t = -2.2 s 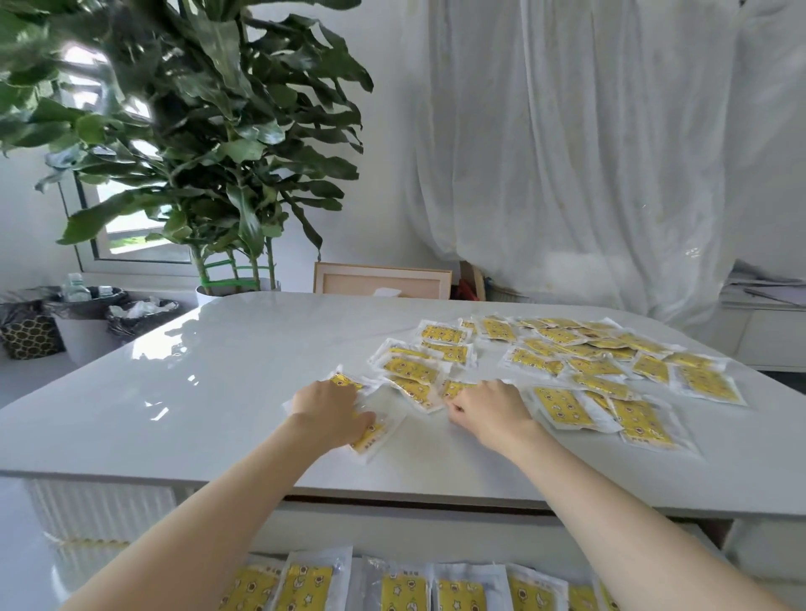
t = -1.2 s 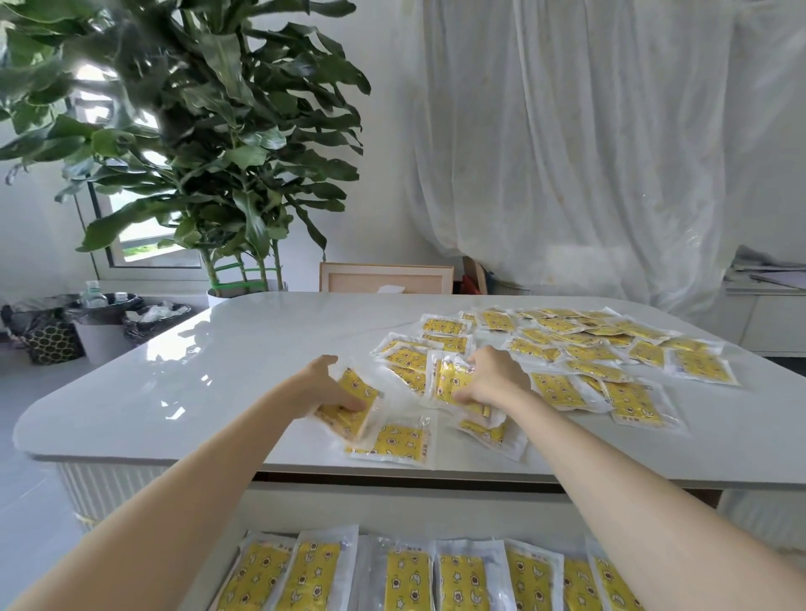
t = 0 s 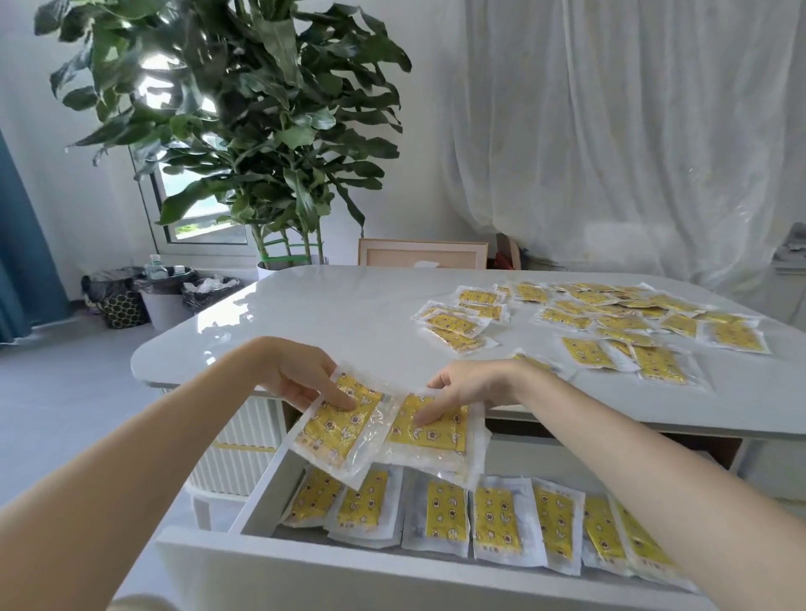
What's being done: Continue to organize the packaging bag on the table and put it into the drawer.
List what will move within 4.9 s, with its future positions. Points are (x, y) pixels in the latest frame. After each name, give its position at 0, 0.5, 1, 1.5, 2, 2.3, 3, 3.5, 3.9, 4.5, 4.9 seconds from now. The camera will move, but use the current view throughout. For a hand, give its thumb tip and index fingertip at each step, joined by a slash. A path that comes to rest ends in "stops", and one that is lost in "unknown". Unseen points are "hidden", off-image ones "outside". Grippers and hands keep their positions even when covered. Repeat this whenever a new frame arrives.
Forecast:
yellow packet in clear wrapper: (338, 421) (338, 476) (351, 485) (333, 502) (322, 515) (318, 517) (331, 497) stops
yellow packet in clear wrapper: (431, 423) (454, 494) (449, 489) (449, 495) (431, 506) (430, 507) (423, 503) stops
yellow packet in clear wrapper: (535, 364) (535, 364) (535, 364) (535, 364) (535, 364) (535, 364) (535, 364) (521, 373) (510, 362) (511, 345) (522, 353)
left hand: (346, 408)/(349, 406) (345, 463)/(351, 453) (354, 463)/(358, 436) (326, 464)/(326, 422) (329, 544)/(367, 460) (333, 543)/(355, 477) (410, 478)/(399, 466) (454, 371)/(450, 348) (439, 352)/(441, 316) (457, 323)/(468, 317) (451, 335)/(457, 334)
right hand: (410, 424)/(420, 421) (440, 494)/(453, 486) (450, 467)/(450, 474) (450, 471)/(467, 473) (447, 495)/(452, 490) (432, 510)/(433, 505) (460, 416)/(450, 423) (524, 387)/(515, 371) (503, 358)/(502, 359) (515, 335)/(510, 338) (530, 339)/(526, 341)

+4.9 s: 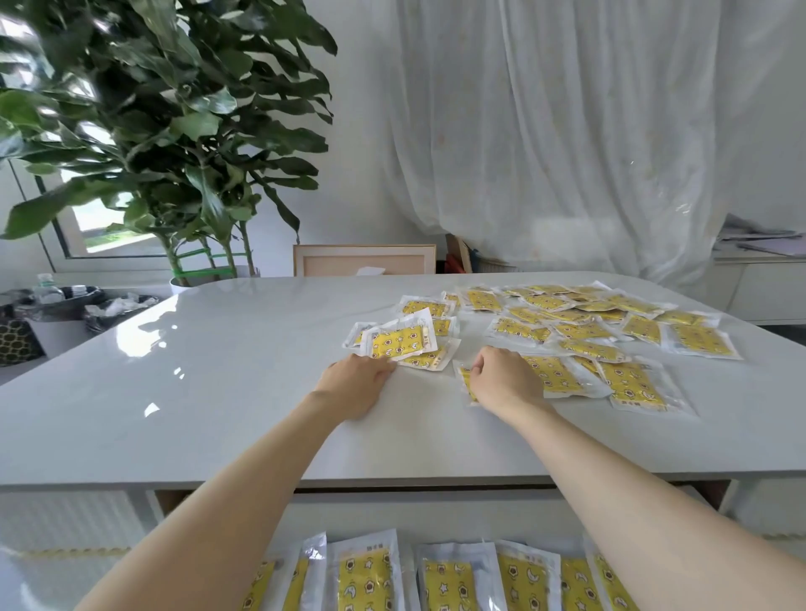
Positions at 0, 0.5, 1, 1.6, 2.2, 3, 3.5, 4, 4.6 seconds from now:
yellow packet in clear wrapper: (398, 341) (392, 343) (368, 359) (364, 383) (363, 384) (401, 379) (459, 476) outside (578, 595)
yellow packet in clear wrapper: (424, 358) (424, 358) (398, 384) (385, 400) (388, 410) (393, 413) (444, 508) outside (445, 599)
left hand: (387, 364)/(396, 360) (375, 369)/(388, 362) (350, 367)/(354, 343) (354, 373)/(347, 378) (363, 396)/(327, 349) (406, 367)/(387, 369) (457, 473)/(457, 481) outside (423, 600)/(411, 555)
right hand: (483, 362)/(478, 363) (439, 362)/(419, 340) (421, 378)/(395, 377) (379, 370)/(404, 356) (370, 399)/(403, 372) (421, 378)/(446, 349) (492, 489)/(503, 462) outside/(572, 598) outside/(608, 596)

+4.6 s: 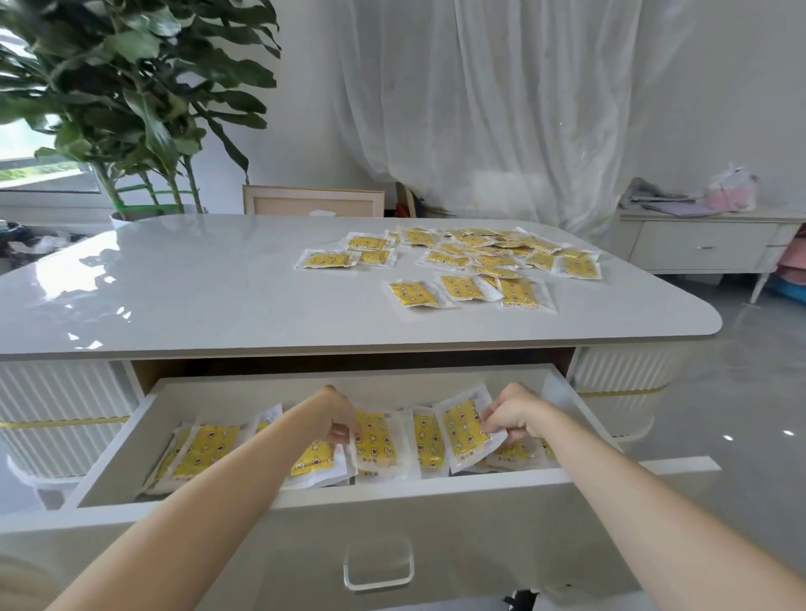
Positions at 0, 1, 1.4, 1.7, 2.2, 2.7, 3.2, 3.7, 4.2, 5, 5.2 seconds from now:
yellow packet in clear wrapper: (413, 294) (413, 294) (413, 294) (408, 293) (381, 307) (391, 303) (369, 292) (354, 290) (346, 286) (353, 287) (355, 287)
yellow packet in clear wrapper: (461, 289) (461, 289) (461, 289) (461, 289) (455, 278) (456, 284) (415, 295) stops
yellow packet in clear wrapper: (518, 292) (518, 292) (518, 292) (518, 292) (518, 292) (510, 285) (474, 298) (486, 274) (431, 246) (423, 271) (433, 264)
yellow packet in clear wrapper: (497, 272) (497, 272) (497, 272) (497, 272) (497, 272) (497, 272) (497, 272) (497, 272) (497, 272) (419, 283) (420, 280)
left hand: (356, 434)/(350, 414) (363, 483)/(389, 427) (358, 486)/(390, 422) (403, 421)/(411, 397) (397, 318)/(402, 307) (421, 302)/(395, 283) (389, 292)/(372, 273) (364, 287)/(355, 265) (351, 279)/(306, 249) (359, 277)/(333, 261) (361, 279)/(354, 276)
right hand: (485, 431)/(483, 425) (430, 381)/(439, 390) (419, 277)/(428, 292) (425, 294)/(426, 303) (448, 276)/(437, 270) (454, 287)/(475, 282) (456, 278)/(465, 274) (483, 283)/(503, 253) (416, 245)/(448, 235) (411, 277)/(437, 253) (420, 265)/(449, 251)

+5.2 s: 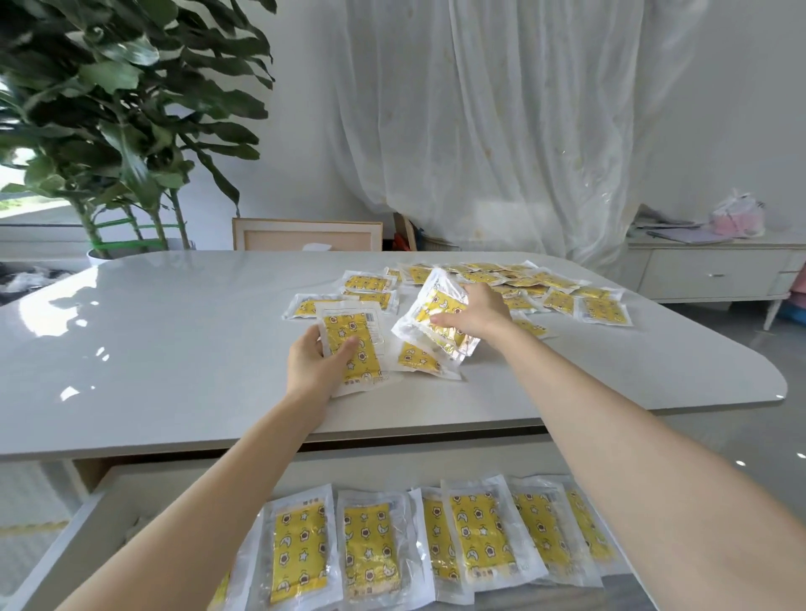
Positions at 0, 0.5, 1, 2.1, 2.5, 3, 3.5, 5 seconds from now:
yellow packet in clear wrapper: (353, 348) (331, 390) (318, 539) (399, 510) (456, 513) (444, 509) (457, 495) (452, 529)
yellow packet in clear wrapper: (445, 316) (441, 339) (449, 506) (506, 510) (565, 514) (569, 529) (570, 522) (570, 522)
yellow packet in clear wrapper: (428, 333) (416, 360) (432, 556) (493, 525) (541, 530) (538, 536) (537, 530) (537, 530)
left hand: (360, 338)/(351, 335) (333, 377)/(331, 375) (329, 521)/(330, 514) (401, 502)/(403, 492) (456, 499)/(451, 491) (445, 500)/(435, 492) (446, 483)/(443, 484) (455, 501)/(458, 488)
right hand: (429, 316)/(460, 297) (418, 337)/(424, 340) (433, 535)/(427, 522) (515, 484)/(531, 491) (608, 482)/(594, 472) (570, 563)/(543, 496) (486, 495)/(485, 498) (520, 516)/(508, 493)

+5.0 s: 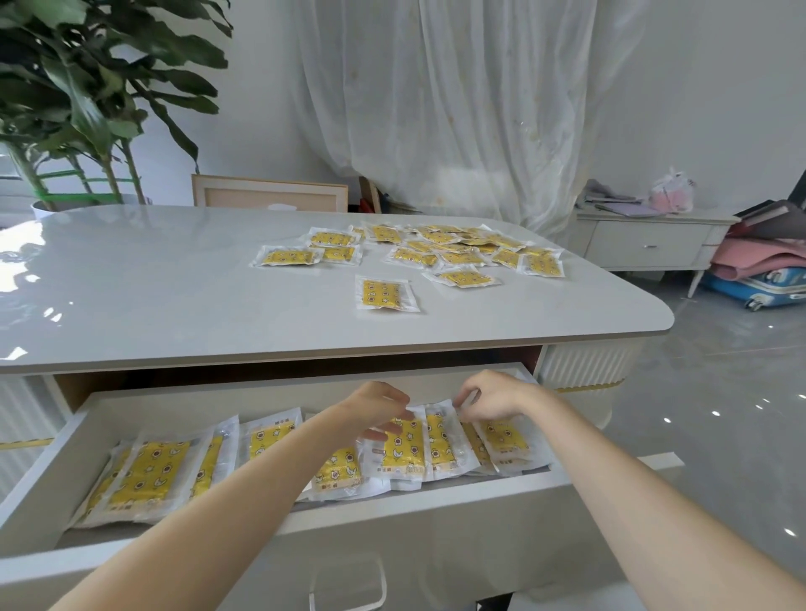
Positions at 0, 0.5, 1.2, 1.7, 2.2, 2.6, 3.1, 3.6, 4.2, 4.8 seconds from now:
yellow packet in clear wrapper: (382, 294) (382, 294) (386, 285) (344, 275) (263, 329) (143, 448) (115, 467) (103, 483) (90, 479) (90, 479)
yellow packet in clear wrapper: (465, 278) (465, 278) (453, 270) (416, 285) (353, 330) (302, 428) (269, 434) (289, 437) (273, 447) (262, 448)
left hand: (405, 407)/(409, 400) (384, 314)/(392, 311) (405, 291)/(395, 266) (357, 293)/(345, 258) (273, 334)/(276, 314) (167, 444)/(191, 421) (111, 461)/(124, 429) (154, 520)/(189, 442) (231, 496)/(256, 430) (234, 455)/(250, 415)
right hand: (458, 419)/(451, 406) (437, 296)/(425, 293) (431, 261)/(434, 279) (396, 300)/(413, 263) (342, 341)/(342, 318) (310, 425)/(289, 415) (271, 440)/(265, 422) (286, 449)/(285, 424) (291, 454)/(279, 429) (300, 424)/(287, 416)

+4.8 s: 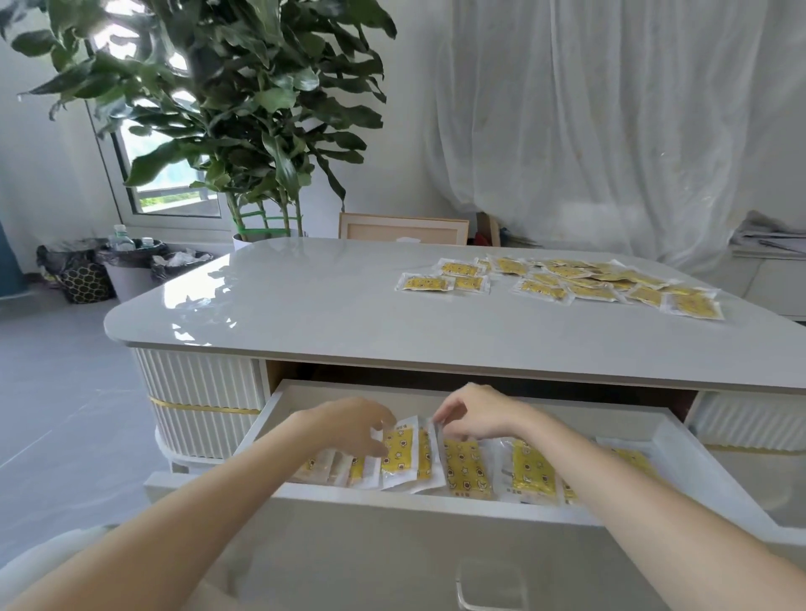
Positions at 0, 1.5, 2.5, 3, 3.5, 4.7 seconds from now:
yellow packet in clear wrapper: (426, 283) (430, 286) (382, 318) (365, 341) (352, 341) (420, 441)
yellow packet in clear wrapper: (469, 283) (463, 282) (439, 312) (420, 335) (419, 337) (480, 461)
yellow packet in clear wrapper: (460, 268) (460, 268) (445, 292) (434, 311) stops
left hand: (393, 445)/(401, 414) (454, 282)/(452, 270) (411, 306)/(415, 299) (379, 329)/(365, 315) (371, 326)/(345, 315) (422, 425)/(416, 423)
right hand: (445, 430)/(431, 421) (472, 272)/(466, 266) (443, 308)/(448, 298) (420, 340)/(425, 321) (407, 351)/(427, 329) (495, 433)/(500, 429)

